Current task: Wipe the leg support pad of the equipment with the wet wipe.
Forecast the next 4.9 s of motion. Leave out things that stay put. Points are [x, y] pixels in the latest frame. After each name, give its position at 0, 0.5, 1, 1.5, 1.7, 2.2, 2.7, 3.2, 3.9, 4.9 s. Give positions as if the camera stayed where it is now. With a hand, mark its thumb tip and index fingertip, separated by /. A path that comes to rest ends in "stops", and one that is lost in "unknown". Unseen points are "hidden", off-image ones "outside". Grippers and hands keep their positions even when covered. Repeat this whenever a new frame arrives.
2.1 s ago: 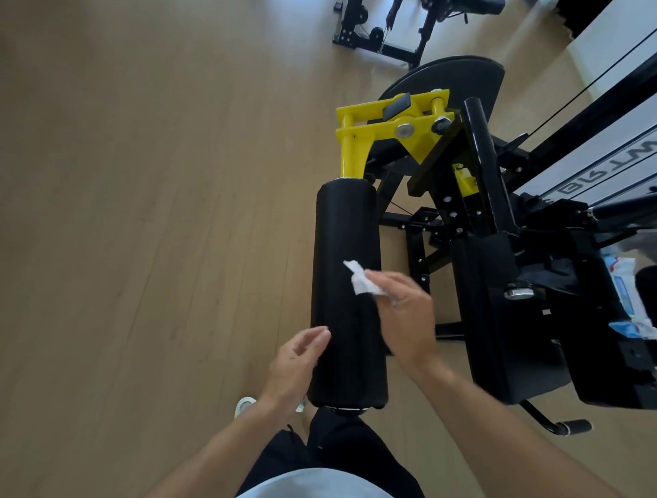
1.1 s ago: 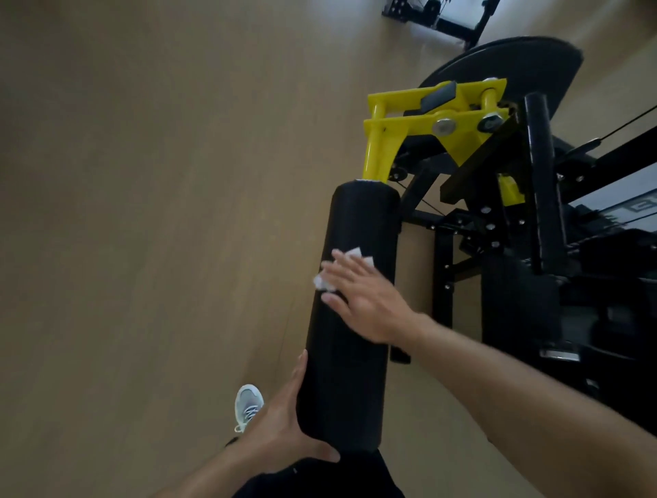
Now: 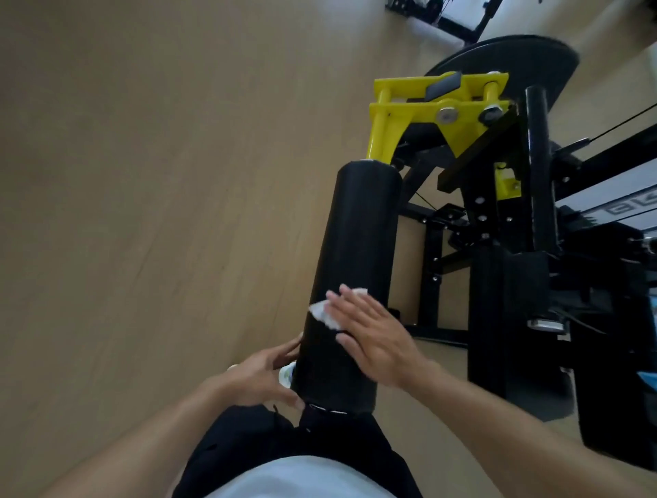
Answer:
white wet wipe: [333, 309] [328, 369] [352, 220] [341, 246] [349, 204] [352, 305] [354, 317] [368, 302] [328, 371] [361, 361]
left hand: [301, 409]/[306, 336] [313, 416]/[317, 343] [313, 414]/[315, 346] [313, 413]/[293, 330] [316, 409]/[292, 326] [315, 415]/[302, 327] [315, 414]/[302, 328] [322, 408]/[303, 325] [328, 402]/[316, 330] [320, 407]/[304, 342]
right hand: [339, 331]/[330, 299] [345, 396]/[329, 355] [354, 237]/[352, 211] [352, 262]/[344, 233] [352, 215]/[349, 197] [350, 313]/[349, 309] [341, 344]/[335, 330] [350, 306]/[378, 277] [340, 401]/[317, 382] [354, 382]/[352, 350]

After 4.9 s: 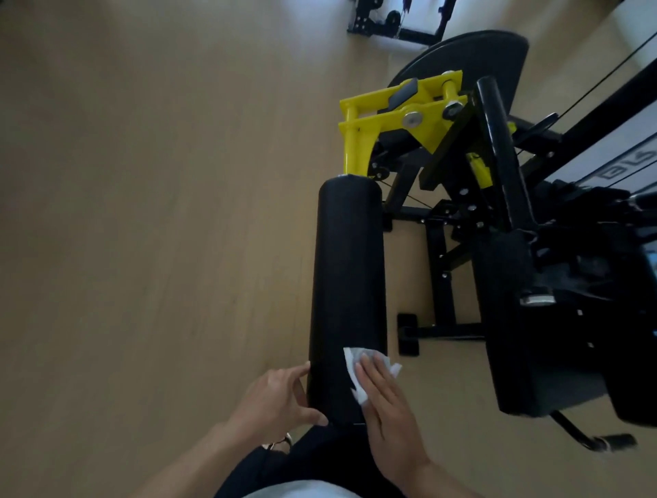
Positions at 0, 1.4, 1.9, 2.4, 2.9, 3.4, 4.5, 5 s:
white wet wipe: [368, 369] [336, 266] [343, 239] [316, 372] [313, 358] [330, 260] [327, 257] [349, 321]
left hand: [334, 421]/[313, 360] [321, 421]/[304, 417] [343, 425]/[311, 418] [327, 433]/[309, 394] [328, 423]/[312, 389] [350, 397]/[325, 357] [364, 405]/[316, 341] [331, 429]/[307, 328]
right hand: [364, 391]/[357, 359] [340, 289]/[322, 276] [350, 252]/[336, 237] [332, 396]/[312, 390] [312, 390]/[299, 375] [337, 272]/[330, 262] [333, 280]/[318, 270] [355, 340]/[355, 304]

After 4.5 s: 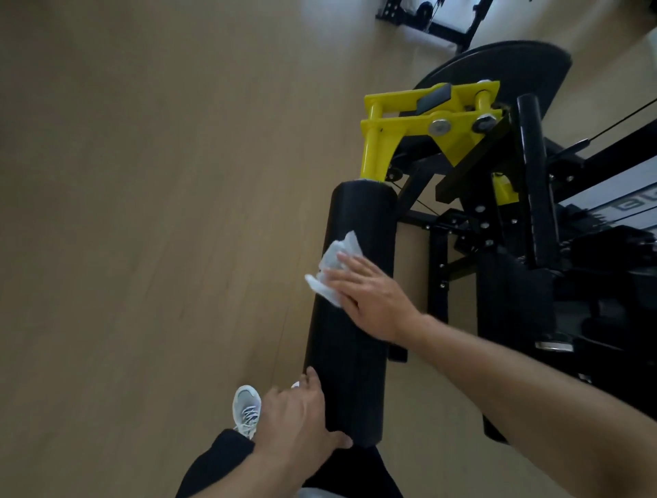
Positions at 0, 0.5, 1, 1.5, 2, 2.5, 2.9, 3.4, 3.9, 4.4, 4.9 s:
white wet wipe: [335, 267] [351, 338] [356, 186] [335, 336] [370, 227] [328, 287] [354, 389] [367, 223] [326, 255] [346, 397] [360, 359]
left hand: [357, 428]/[314, 353] [319, 448]/[305, 340] [324, 441]/[307, 333] [354, 441]/[302, 337] [340, 440]/[317, 342] [316, 437]/[298, 346] [323, 438]/[315, 331] [341, 438]/[321, 339] [347, 430]/[276, 338] [342, 469]/[331, 364] [352, 450]/[331, 357]
right hand: [339, 292]/[324, 278] [354, 358]/[358, 320] [358, 196]/[369, 174] [327, 378]/[318, 349] [371, 242]/[381, 216] [333, 313]/[314, 302] [357, 419]/[356, 381] [369, 240]/[368, 216] [318, 281]/[315, 280] [336, 436]/[336, 397] [349, 364]/[383, 337]

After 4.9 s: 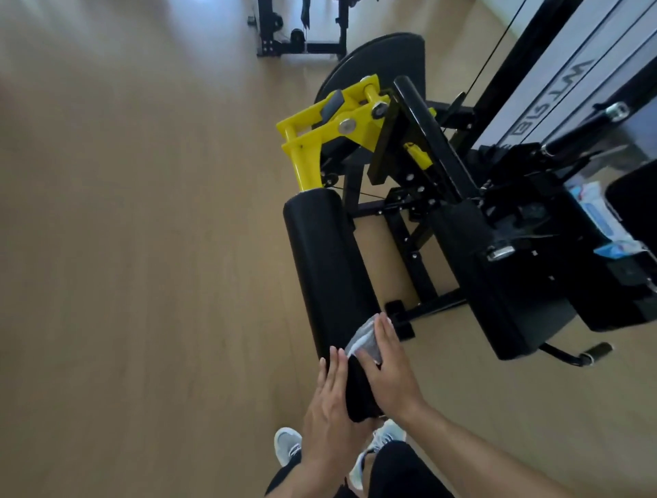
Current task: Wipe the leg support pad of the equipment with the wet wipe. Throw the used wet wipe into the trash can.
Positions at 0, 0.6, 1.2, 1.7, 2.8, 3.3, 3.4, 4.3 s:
white wet wipe: [365, 338] [379, 344] outside outside outside outside outside outside
left hand: [392, 415]/[340, 347] [380, 417]/[333, 349] outside/[438, 465] outside outside outside outside outside
right hand: [359, 346]/[377, 312] [358, 375]/[364, 335] [458, 476]/[450, 461] outside outside outside outside outside

